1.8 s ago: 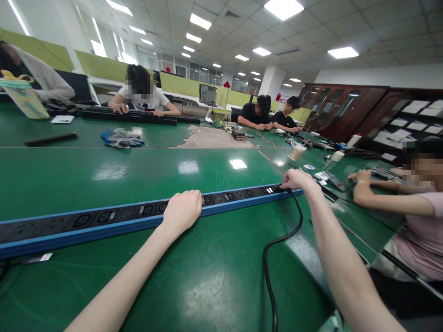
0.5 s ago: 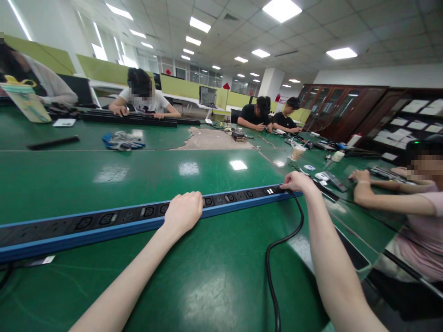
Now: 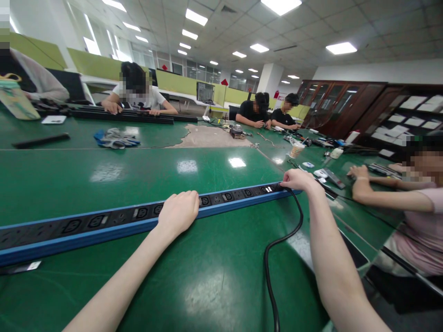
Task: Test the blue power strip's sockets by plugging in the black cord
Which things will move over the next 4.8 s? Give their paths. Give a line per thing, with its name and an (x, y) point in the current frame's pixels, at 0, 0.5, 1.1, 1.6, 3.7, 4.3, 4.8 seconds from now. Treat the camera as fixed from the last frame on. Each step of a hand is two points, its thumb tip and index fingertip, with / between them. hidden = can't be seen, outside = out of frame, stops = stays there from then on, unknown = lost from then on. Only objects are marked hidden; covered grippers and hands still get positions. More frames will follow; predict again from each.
black power cord with plug: (279, 240) (281, 236) (276, 237) (285, 235) (289, 236) stops
right hand: (281, 185)/(286, 184) (286, 178)/(292, 180) (292, 177)/(294, 180) (292, 182)/(294, 181) (289, 185)/(292, 180) (289, 186)/(293, 183) unknown

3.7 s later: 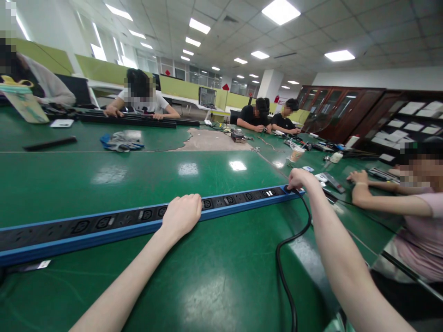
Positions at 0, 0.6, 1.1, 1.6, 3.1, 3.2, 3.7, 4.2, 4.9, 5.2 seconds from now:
black power cord with plug: (289, 240) (287, 241) (288, 240) (289, 240) (290, 241) (289, 242) (289, 242) (282, 238) (271, 233) (258, 234)
left hand: (200, 200)/(197, 207) (200, 200)/(197, 207) (200, 200)/(197, 207) (201, 200)/(197, 207) (200, 200)/(197, 207) (200, 200)/(197, 207) (200, 200)/(197, 207) (200, 200)/(197, 207) (199, 201)/(197, 207) (222, 208)/(225, 202)

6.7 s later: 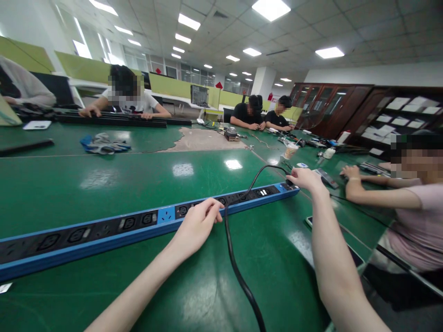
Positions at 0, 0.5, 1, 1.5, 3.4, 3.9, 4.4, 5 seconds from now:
black power cord with plug: (227, 226) (276, 224) stops
left hand: (221, 202)/(224, 210) (202, 207)/(197, 199) (198, 206)/(193, 204) (199, 206)/(193, 206) stops

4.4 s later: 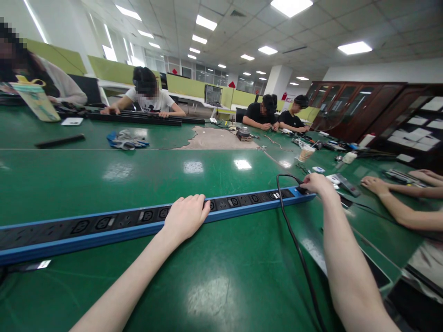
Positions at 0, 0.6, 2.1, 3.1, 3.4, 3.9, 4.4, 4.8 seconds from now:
black power cord with plug: (289, 226) (289, 228) (287, 225) (295, 229) stops
right hand: (302, 186)/(304, 185) (301, 184)/(305, 189) (306, 176)/(310, 178) (310, 181)/(314, 183) (310, 182)/(314, 183) (312, 185)/(314, 181) (309, 186)/(312, 184) (310, 187)/(312, 186)

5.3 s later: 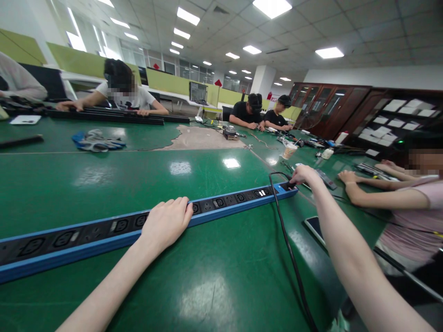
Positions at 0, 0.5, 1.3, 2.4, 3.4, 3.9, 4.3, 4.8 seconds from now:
black power cord with plug: (282, 225) (283, 224) hidden (266, 227) (206, 264) hidden outside outside
left hand: (192, 206)/(185, 211) (192, 205)/(186, 210) (191, 205)/(185, 210) (191, 206)/(185, 211) (165, 216)/(167, 205) (2, 231)/(15, 220) outside outside

